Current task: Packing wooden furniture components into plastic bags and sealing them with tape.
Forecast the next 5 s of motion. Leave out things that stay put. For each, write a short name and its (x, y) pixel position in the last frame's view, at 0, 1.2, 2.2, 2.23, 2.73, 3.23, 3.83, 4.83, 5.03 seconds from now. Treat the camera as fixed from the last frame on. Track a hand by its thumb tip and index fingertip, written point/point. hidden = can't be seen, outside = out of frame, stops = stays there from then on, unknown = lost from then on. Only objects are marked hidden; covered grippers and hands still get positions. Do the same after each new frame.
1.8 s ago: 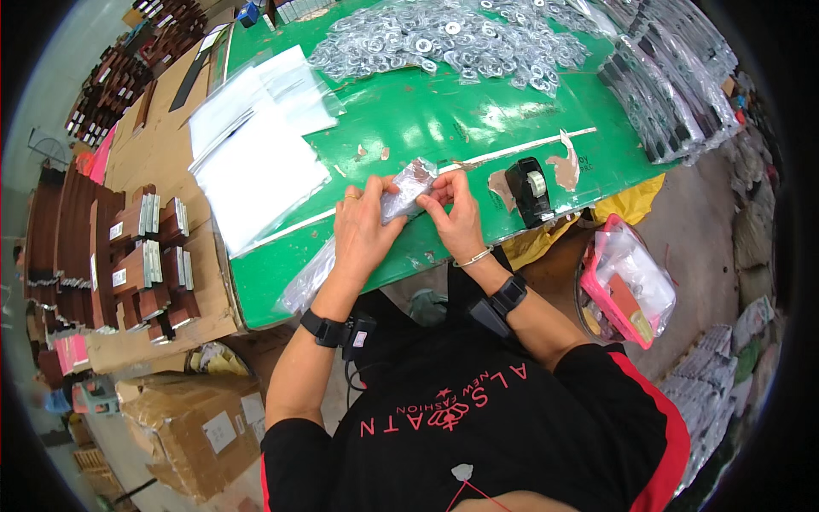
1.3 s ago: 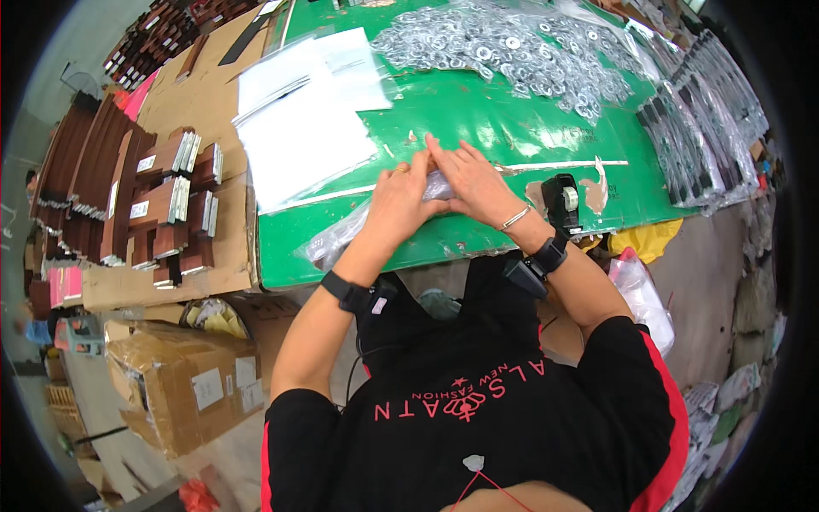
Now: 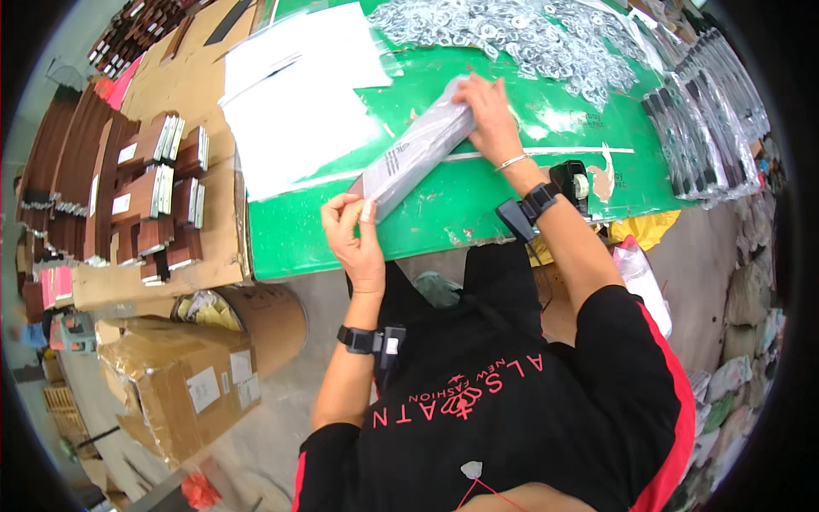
plastic-wrapped wooden parts package: (416, 148) (461, 133) (442, 144) (441, 142) (441, 141) (448, 140) (452, 136) (449, 140) (451, 143)
left hand: (370, 206)/(368, 209) (408, 196)/(398, 194) (391, 200)/(374, 182) (390, 199)/(373, 182) (388, 200)/(371, 184) (399, 192)/(381, 176) (413, 198)/(384, 175) (411, 201)/(402, 184) (409, 202)/(399, 185)
right hand: (478, 125)/(457, 98) (589, 198)/(593, 182) (574, 199)/(583, 193) (575, 203)/(584, 197) (569, 224)/(567, 223) (537, 234)/(538, 238) (410, 180)/(421, 182) (432, 201)/(440, 182) (427, 204)/(438, 187)

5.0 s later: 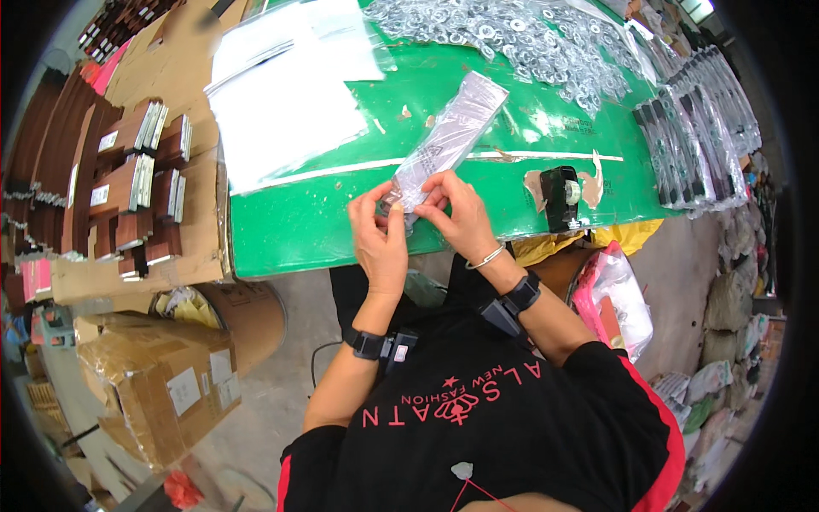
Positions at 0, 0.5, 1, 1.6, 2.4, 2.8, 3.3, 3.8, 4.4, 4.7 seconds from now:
plastic-wrapped wooden parts package: (444, 147) (448, 141) (431, 137) (507, 179) (694, 140) hidden hidden hidden hidden hidden
left hand: (398, 206)/(389, 188) (385, 209)/(377, 191) (400, 206)/(369, 166) (359, 173)/(365, 173) (392, 192)/(384, 178) (373, 186)/(365, 171) (209, 294)/(165, 287) (246, 317)/(207, 303) (277, 336)/(254, 323) (291, 332)/(273, 320)
right hand: (416, 209)/(428, 192) (412, 213)/(427, 199) (427, 212)/(429, 198) (577, 184)/(575, 161) (686, 164)/(700, 145) unknown

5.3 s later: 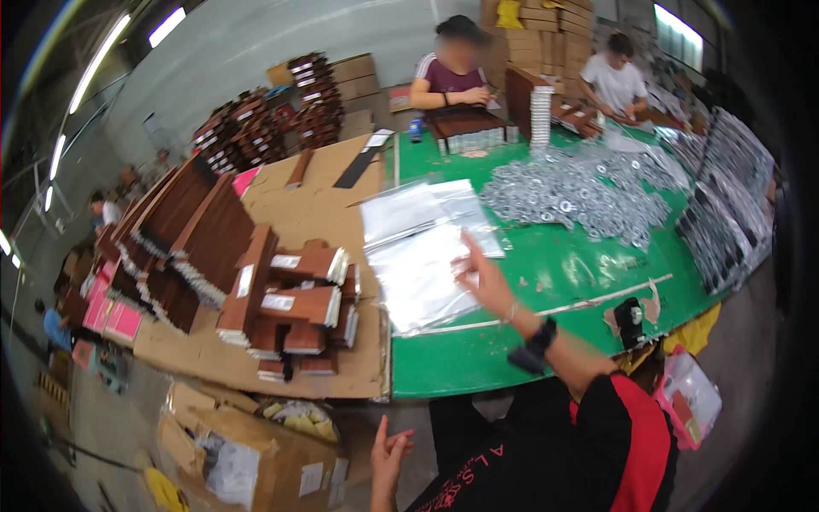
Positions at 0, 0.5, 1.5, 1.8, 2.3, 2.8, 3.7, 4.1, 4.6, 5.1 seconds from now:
translucent printed plastic bag: hidden hidden hidden hidden hidden (425, 442) (543, 375) (521, 378) (503, 337) (505, 336)
left hand: (403, 438)/(383, 422) (408, 449)/(386, 438) outside/(345, 487) (208, 479)/(202, 460) (225, 447)/(222, 445) (423, 464)/(422, 431) (526, 383)/(524, 353) (505, 371)/(510, 361) (497, 361)/(500, 342) (509, 376)/(494, 339)
right hand: (457, 278)/(463, 237) (456, 148)/(458, 139) (264, 426)/(250, 416) (409, 406)/(393, 403) (464, 386)/(447, 381) (422, 427)/(392, 415) (552, 365)/(529, 348) (539, 364)/(508, 344) (532, 341)/(537, 328) (506, 328)/(495, 306)

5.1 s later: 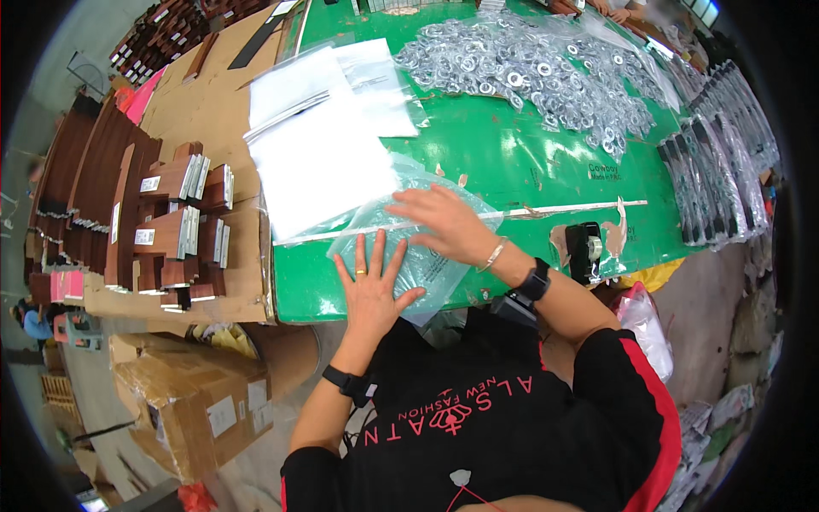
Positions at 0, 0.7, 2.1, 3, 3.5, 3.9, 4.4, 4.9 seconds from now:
left hand: (422, 290)/(402, 242) (384, 243)/(385, 209) (414, 249)/(404, 214) (402, 259)/(393, 225) (404, 282)/(395, 247) (408, 266)/(399, 231) (404, 250)/(396, 216) (389, 241)/(387, 210)
right hand: (416, 231)/(399, 202) (398, 199)/(376, 173) (421, 211)/(404, 183) (449, 48)/(466, 7) outside (415, 170)/(388, 153) (491, 317)/(475, 286) (629, 342)/(637, 318)

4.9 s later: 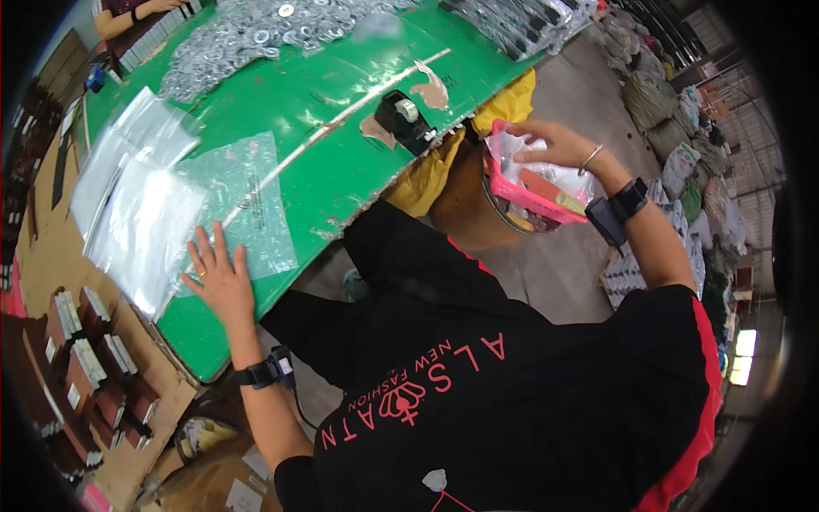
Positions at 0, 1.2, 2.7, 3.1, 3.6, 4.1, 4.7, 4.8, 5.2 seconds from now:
translucent printed plastic bag: (237, 211) (237, 211) (237, 211) (237, 211) (237, 211) (237, 211) (237, 211) (237, 211) (264, 251)
brown wooden leg with white label: (54, 400) (54, 400) (40, 362) (234, 172) (222, 234) (230, 219) (217, 232) (217, 232) (226, 231)
brown wooden leg: hidden hidden hidden (253, 184) (239, 240) (244, 225) (230, 242) (230, 242) (238, 242)
left hand: (236, 250)/(215, 226) (251, 260)/(217, 236) (275, 236)/(244, 218) (270, 233)/(227, 206) (311, 280)/(277, 259) unknown
right hand: (515, 165)/(508, 143) (305, 245)/(281, 236) (26, 355)/(23, 328) (255, 146)/(234, 130) (232, 206)/(217, 208) (238, 199)/(221, 196) (255, 226)/(210, 209) stops

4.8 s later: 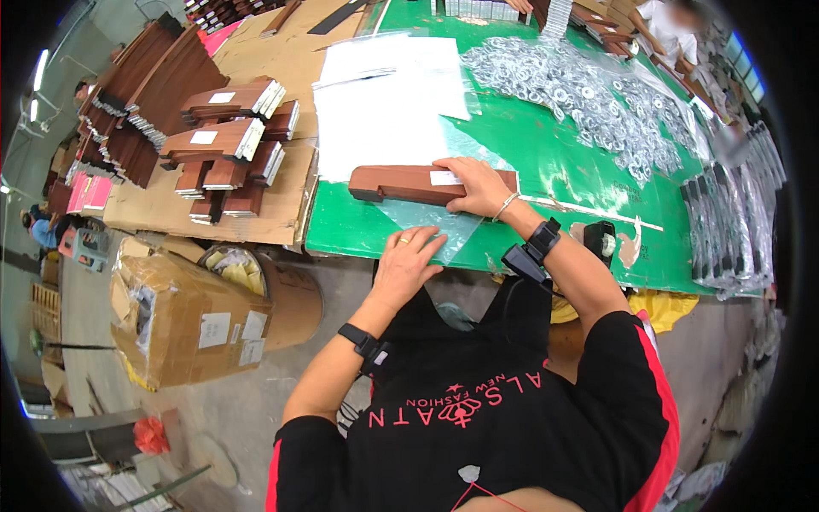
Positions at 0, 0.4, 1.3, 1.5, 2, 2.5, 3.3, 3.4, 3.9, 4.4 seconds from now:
translucent printed plastic bag: (442, 215) (445, 228) (460, 152) (460, 152) (449, 158) (429, 197) (443, 210) stops
brown wooden leg with white label: (430, 183) (436, 189) (441, 188) (441, 189) (497, 116) (433, 154) (449, 195) (449, 198) (440, 193) (440, 193)
brown wooden leg: (427, 198) (433, 204) (439, 211) (439, 211) (439, 211) (439, 211) hidden hidden hidden hidden
clear plastic bag: (379, 128) (379, 128) (379, 128) (379, 128) (379, 128) (379, 128) (379, 128) (379, 128) (380, 129) (377, 105)
left hand: (438, 270)/(446, 236) (433, 268)/(434, 254) (364, 133)/(365, 130) (374, 142)/(375, 131) (431, 143)/(420, 136) (434, 238)/(438, 233) (414, 222)/(430, 175) (421, 212)/(425, 163) (382, 152)/(375, 153) (349, 75)/(350, 81)
right hand: (453, 208)/(438, 165) (455, 211)/(440, 171) (466, 216)/(450, 175) (460, 217)/(445, 174) (511, 181)/(526, 133) (462, 199)/(453, 140) (457, 223)/(443, 182) (460, 225)/(446, 184) (457, 221)/(452, 168) (431, 168)/(426, 146)

